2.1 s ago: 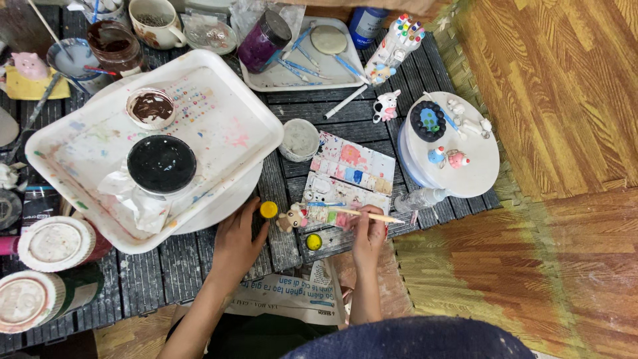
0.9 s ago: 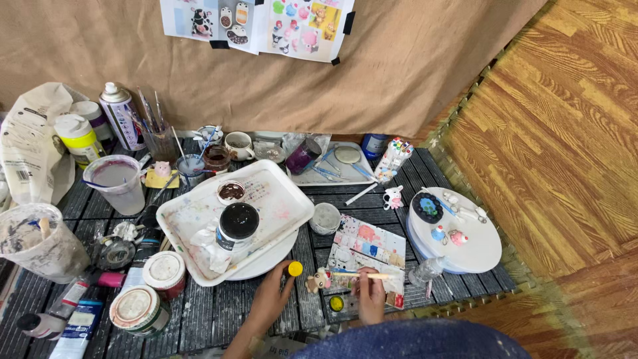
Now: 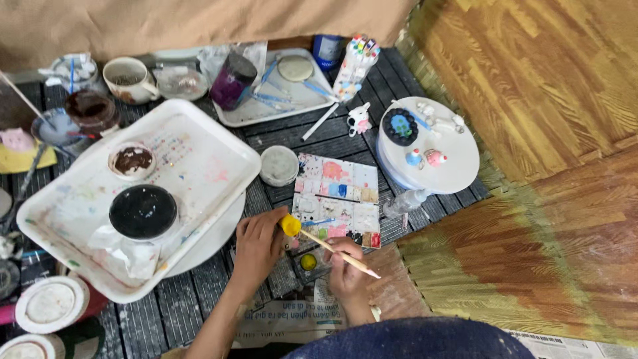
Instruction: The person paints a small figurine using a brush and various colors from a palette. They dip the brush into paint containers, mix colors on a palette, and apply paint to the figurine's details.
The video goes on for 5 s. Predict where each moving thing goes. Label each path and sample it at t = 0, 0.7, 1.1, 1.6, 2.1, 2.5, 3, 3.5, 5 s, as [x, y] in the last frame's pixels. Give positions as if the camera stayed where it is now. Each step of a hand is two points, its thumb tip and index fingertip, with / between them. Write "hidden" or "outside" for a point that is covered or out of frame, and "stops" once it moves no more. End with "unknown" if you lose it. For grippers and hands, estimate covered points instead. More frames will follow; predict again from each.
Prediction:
wooden-handled brush: [341, 254] [338, 241] [346, 233] [366, 237] [361, 241] [363, 240] [367, 239] [359, 240] [357, 236]
right hand: [334, 253]/[335, 248] [331, 239]/[328, 236] [351, 228]/[344, 232] [360, 235]/[358, 235] [351, 239]/[350, 238] [353, 238]/[352, 237] [359, 234]/[358, 235] [353, 235]/[352, 236] [349, 234]/[350, 232]

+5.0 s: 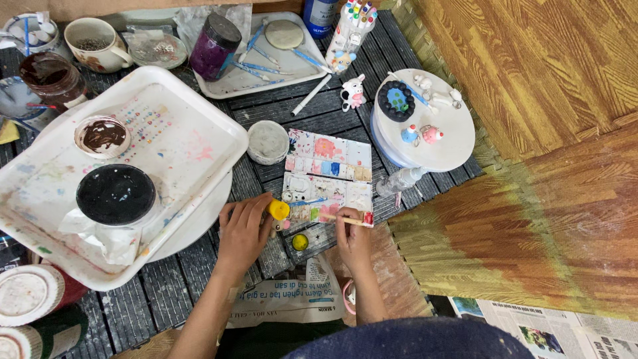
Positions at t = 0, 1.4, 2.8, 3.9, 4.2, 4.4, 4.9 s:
small yellow paint pot: [278, 209] [279, 210] [236, 247] [236, 247] [236, 247] [239, 247] [289, 242]
wooden-handled brush: [348, 219] [343, 222] [327, 233] [178, 286] [185, 280] [193, 271] [268, 236]
left hand: [272, 217]/[268, 196] [269, 218]/[267, 197] [306, 264]/[302, 247] [169, 312]/[163, 304] [184, 309]/[184, 315] [211, 297]/[193, 297] [284, 262]/[264, 243]
right hand: [339, 217]/[340, 215] [343, 220]/[338, 220] [307, 244]/[318, 242] [251, 257]/[266, 227] [234, 257]/[248, 218] [240, 255]/[250, 217] [289, 251]/[306, 213]

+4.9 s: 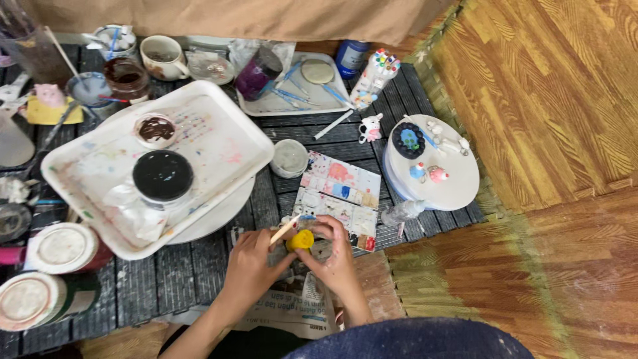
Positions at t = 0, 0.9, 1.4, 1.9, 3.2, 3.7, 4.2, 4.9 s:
small yellow paint pot: [301, 239] [284, 238] [275, 228] [269, 233] [267, 236] [267, 236] [266, 235] [258, 233]
wooden-handled brush: [283, 230] [270, 232] [259, 222] [249, 230] [247, 237] [248, 238] [247, 235] [230, 254]
blue-handled sculpting tool: [293, 96] [306, 95] [352, 134] [351, 206] [300, 259] [304, 254] [316, 248] [351, 249]
left hand: [293, 257]/[279, 236] [282, 250]/[266, 233] [274, 240]/[254, 228] [267, 246]/[257, 223] [259, 244]/[253, 224] [260, 244]/[252, 226] [259, 244]/[252, 224] [260, 242]/[237, 243]
right hand: [299, 250]/[320, 216] [323, 96]/[319, 95] [338, 140]/[340, 136] [331, 208]/[326, 211] [279, 252]/[288, 245] [284, 248]/[289, 245] [306, 248]/[307, 245] [343, 243]/[344, 238]

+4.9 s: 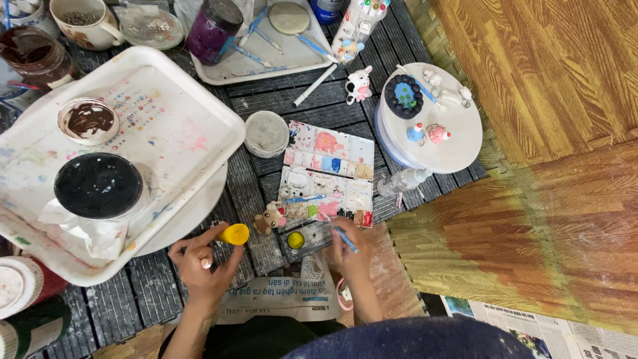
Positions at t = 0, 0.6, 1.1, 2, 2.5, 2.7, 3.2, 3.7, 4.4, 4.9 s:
wooden-handled brush: [206, 263] [214, 261] [220, 258] stops
blue-handled sculpting tool: [343, 236] [335, 235] [341, 231] [341, 227] [342, 226] [341, 227] [342, 224] stops

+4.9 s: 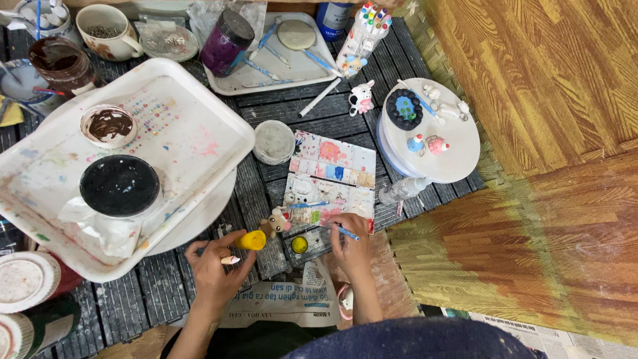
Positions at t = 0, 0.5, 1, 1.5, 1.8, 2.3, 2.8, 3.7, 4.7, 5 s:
blue-handled sculpting tool: [342, 229] [346, 230] [348, 230] [344, 236] [341, 242] [339, 244] [340, 251] [356, 248] [289, 262] [287, 260]
right hand: [334, 224]/[332, 221] [333, 223]/[332, 220] [338, 224]/[337, 220] [334, 229]/[334, 224] [333, 233]/[337, 228] [330, 238]/[332, 233] [333, 244]/[335, 239] [350, 242]/[349, 240] [270, 254]/[277, 254] [271, 254]/[274, 253]

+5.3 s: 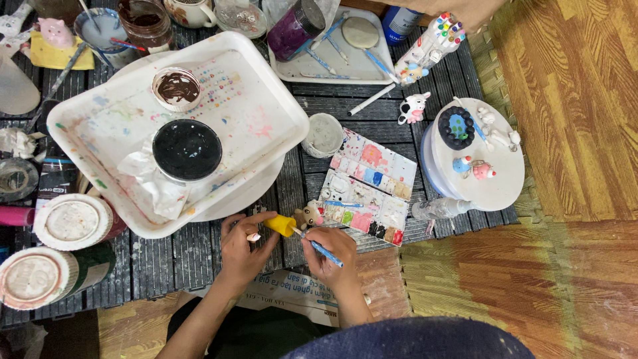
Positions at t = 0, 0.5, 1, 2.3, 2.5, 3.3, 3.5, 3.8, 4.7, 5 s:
blue-handled sculpting tool: [319, 248] [326, 244] [318, 247] [342, 241] [388, 246] [374, 238] [379, 234] [381, 234] [378, 231] [383, 229]
right hand: [304, 237]/[309, 236] [310, 235]/[314, 233] [303, 237]/[309, 236] [327, 238]/[332, 235] [370, 240]/[377, 237] [364, 231]/[367, 229] [369, 227]/[370, 226] [369, 228]/[370, 226] [369, 225]/[368, 224] [372, 222]/[369, 221]

